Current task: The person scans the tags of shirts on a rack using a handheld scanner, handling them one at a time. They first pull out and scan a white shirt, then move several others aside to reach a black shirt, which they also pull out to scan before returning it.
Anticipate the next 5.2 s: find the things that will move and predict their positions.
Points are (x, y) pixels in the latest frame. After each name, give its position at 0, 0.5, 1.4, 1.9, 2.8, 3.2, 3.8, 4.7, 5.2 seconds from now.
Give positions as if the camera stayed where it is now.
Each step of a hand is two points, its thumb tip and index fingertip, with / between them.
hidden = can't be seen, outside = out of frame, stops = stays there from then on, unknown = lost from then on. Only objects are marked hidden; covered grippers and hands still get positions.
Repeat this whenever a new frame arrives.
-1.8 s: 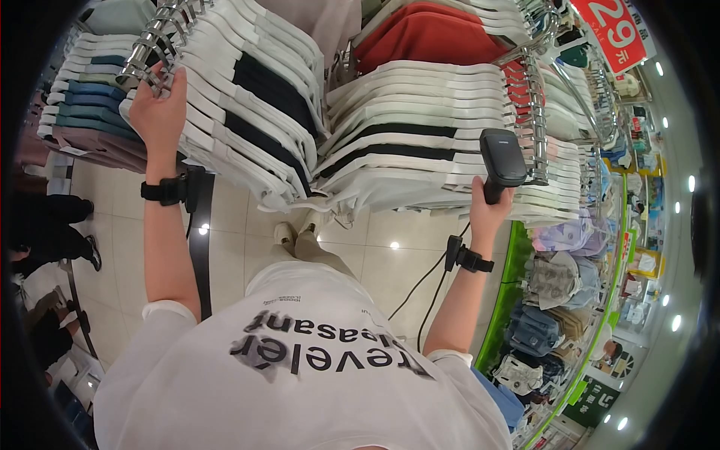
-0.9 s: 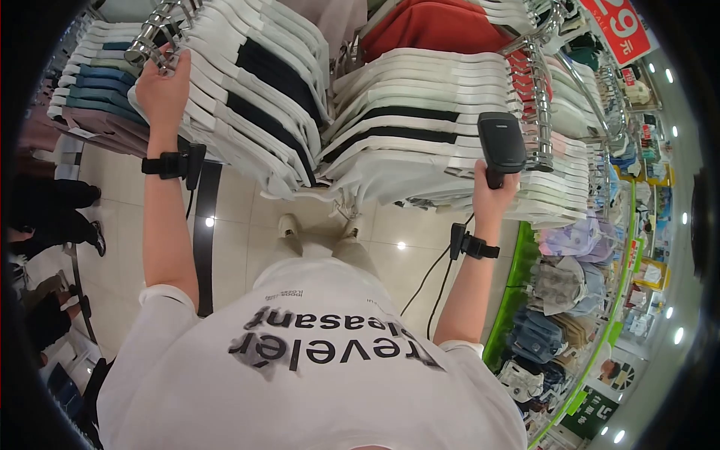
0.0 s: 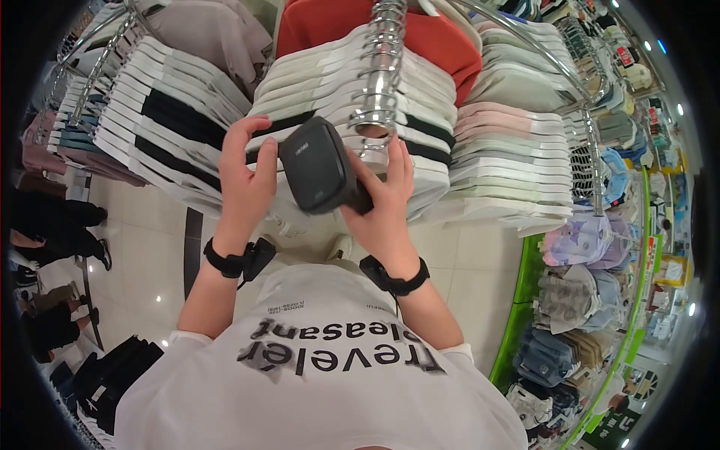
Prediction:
black handheld barcode scanner: (321, 168) (483, 200) (502, 220) (493, 219) (451, 222) (456, 237) (466, 249) (479, 242) (484, 242)
left hand: (271, 142)/(266, 123) (391, 164)/(369, 108) (389, 140)/(371, 117) (391, 151)/(375, 97) (399, 155)/(382, 97) (397, 153)/(383, 97) (395, 151)/(384, 105) (399, 146)/(384, 123) (382, 167)/(366, 127)
right hand: (352, 202)/(344, 155) (457, 217)/(460, 213) (475, 231)/(475, 228) (464, 235)/(465, 236) (432, 245)/(432, 232) (438, 260)/(434, 245) (448, 271)/(442, 257) (454, 260)/(456, 246) (458, 260)/(462, 246)

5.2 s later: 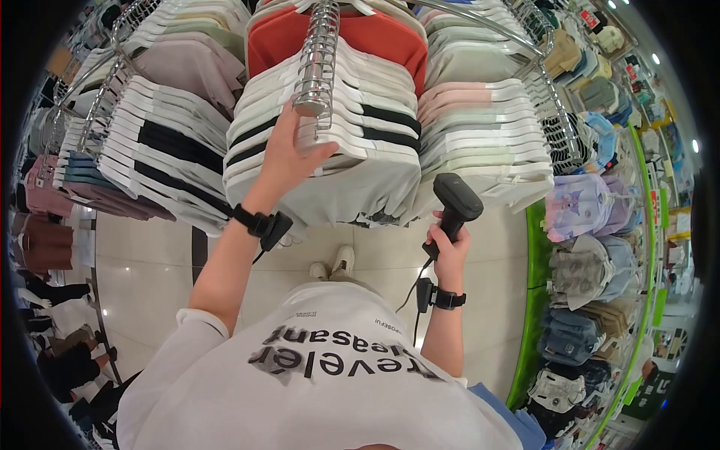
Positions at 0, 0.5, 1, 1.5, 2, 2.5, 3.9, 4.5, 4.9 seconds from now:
black handheld barcode scanner: (456, 205) (460, 207) (448, 204) (448, 202) (418, 198) (392, 199) (453, 165) (476, 108) (417, 77)
left hand: (333, 146)/(316, 116) (256, 195)/(241, 182) (254, 215)/(248, 203) (250, 238)/(248, 231) (219, 218)/(216, 212) (278, 157)/(257, 126) (343, 131)/(331, 97) stops
right hand: (432, 226)/(434, 213) (434, 227)/(438, 218) (421, 226)/(424, 218) (422, 225)/(426, 216) (401, 224)/(401, 213) (376, 225)/(379, 223) (440, 184)/(436, 185) (449, 134)/(461, 138) (404, 111)/(410, 108)

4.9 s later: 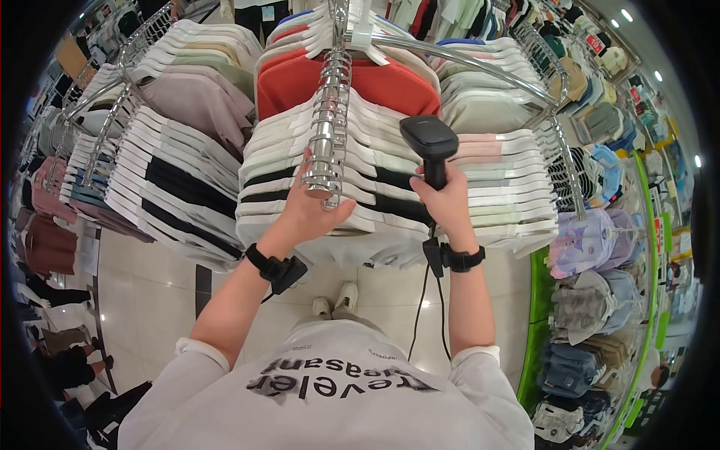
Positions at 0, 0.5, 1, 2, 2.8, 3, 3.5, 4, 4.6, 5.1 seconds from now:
black handheld barcode scanner: (430, 144) (382, 137) (381, 138) (388, 135) (455, 169) (483, 188) (569, 256) (627, 371) (611, 446) (601, 399)
black T-shirt on a white hanger: (343, 168) (343, 168) (343, 168) (344, 169) (377, 188) (398, 197) (447, 217) (502, 256) (489, 314) (412, 332)
left hand: (352, 205)/(343, 165) (350, 206)/(344, 173) (352, 205)/(347, 169) (351, 204)/(344, 162) (348, 204)/(337, 160) (349, 204)/(336, 154) (346, 205)/(336, 149) (347, 199)/(339, 151) (350, 178)/(331, 131) (337, 206)/(315, 150)
right hand: (414, 181)/(421, 177) (377, 172)/(380, 166) (372, 173)/(373, 165) (373, 172)/(377, 160) (432, 217)/(432, 180) (451, 233)/(457, 195) (518, 296)/(537, 245) (582, 392)/(594, 348) outside/(585, 432) (545, 442)/(545, 407)

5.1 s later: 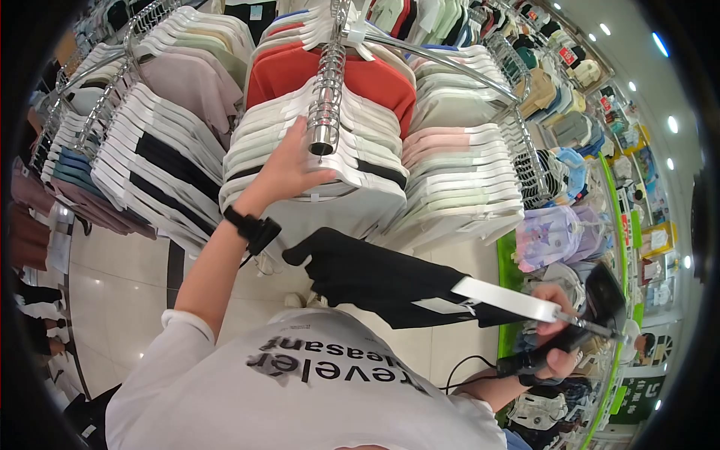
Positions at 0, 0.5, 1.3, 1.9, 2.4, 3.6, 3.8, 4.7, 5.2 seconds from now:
black handheld barcode scanner: (593, 313) (470, 204) (464, 214) (451, 229) (471, 237) (437, 257) (434, 257) (444, 251) (438, 252)
black T-shirt on a white hanger: (399, 287) (335, 259) (326, 220) (325, 208) (336, 226) (332, 244) (331, 242) (322, 248) (320, 255)
left hand: (330, 171)/(311, 122) (293, 240)/(275, 220) (245, 209)/(225, 206) (244, 183)/(215, 185) (257, 210)/(234, 205) (274, 233)/(244, 233) (274, 232)/(244, 230) (237, 234)/(240, 236) (235, 233)/(239, 235)
right hand: (552, 365)/(541, 332) (436, 266)/(433, 220) (428, 246)/(432, 218) (429, 255)/(436, 225) (447, 257)/(460, 236) (415, 272)/(416, 265) (413, 272)/(414, 265) (424, 271)/(426, 254) (419, 273)/(422, 256)

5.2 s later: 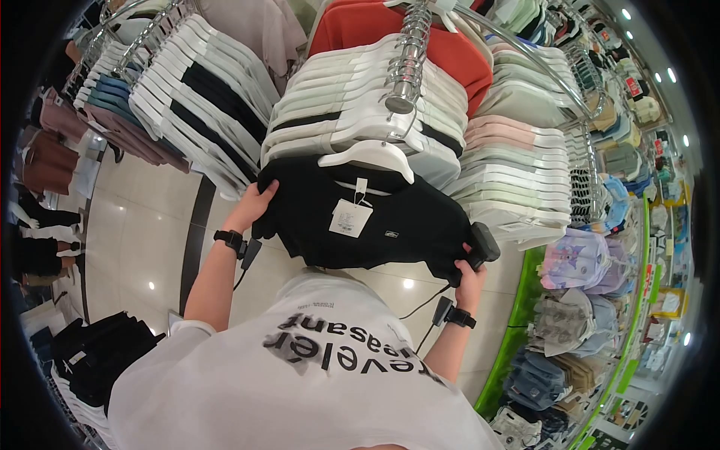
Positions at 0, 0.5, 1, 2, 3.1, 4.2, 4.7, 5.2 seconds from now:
black handheld barcode scanner: (481, 246) (475, 247) (483, 250) (469, 255) (464, 252) (454, 252) (453, 250) (456, 244)
black T-shirt on a white hanger: (362, 219) (364, 200) (361, 187) (369, 187) (375, 189) (367, 193) stops
left hand: (277, 179)/(280, 182) (263, 199)/(262, 191) (253, 168)/(252, 154) (313, 159)/(309, 146) (314, 159)/(310, 146) (320, 176)/(292, 170) stops
right hand: (458, 262)/(464, 246) (455, 263)/(462, 249) (462, 265)/(467, 254) (447, 270)/(451, 259) (441, 268)/(446, 258) (428, 271)/(435, 259) (428, 269)/(434, 257) (432, 261)/(438, 250)

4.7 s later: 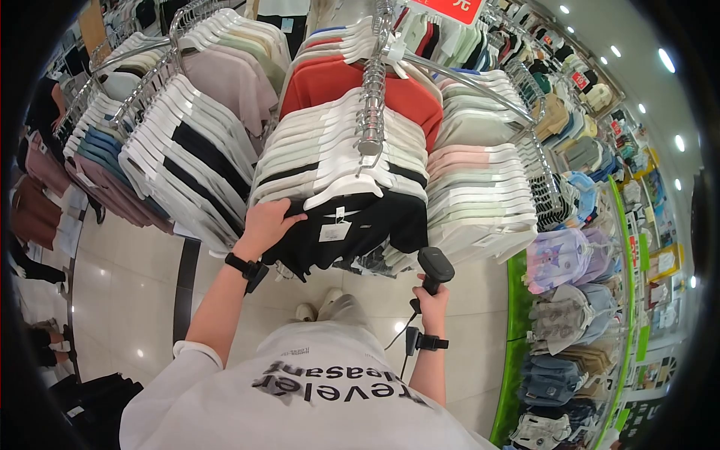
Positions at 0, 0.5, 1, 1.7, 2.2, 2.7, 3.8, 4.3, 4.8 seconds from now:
black handheld barcode scanner: (434, 269) (436, 263) (440, 257) (462, 242) (477, 221) (472, 212) (491, 205) (473, 218) (463, 213)
black T-shirt on a white hanger: (349, 228) (347, 229) (350, 232) (360, 228) (374, 214) (378, 209) (379, 194) (389, 189) (391, 190)
left hand: (305, 219)/(281, 216) (305, 217)/(281, 215) (305, 220)/(279, 218) (304, 215)/(279, 208) (312, 197)/(288, 191) (317, 193)/(292, 186) (312, 158)/(293, 153) (331, 155)/(305, 152) (328, 158)/(299, 156)
right hand: (416, 290)/(419, 279) (418, 283)/(421, 273) (422, 277)/(425, 267) (439, 262)/(442, 249) (456, 240)/(463, 220) (453, 233)/(461, 210) (469, 226)/(477, 203) (451, 240)/(456, 211) (442, 234)/(447, 212)

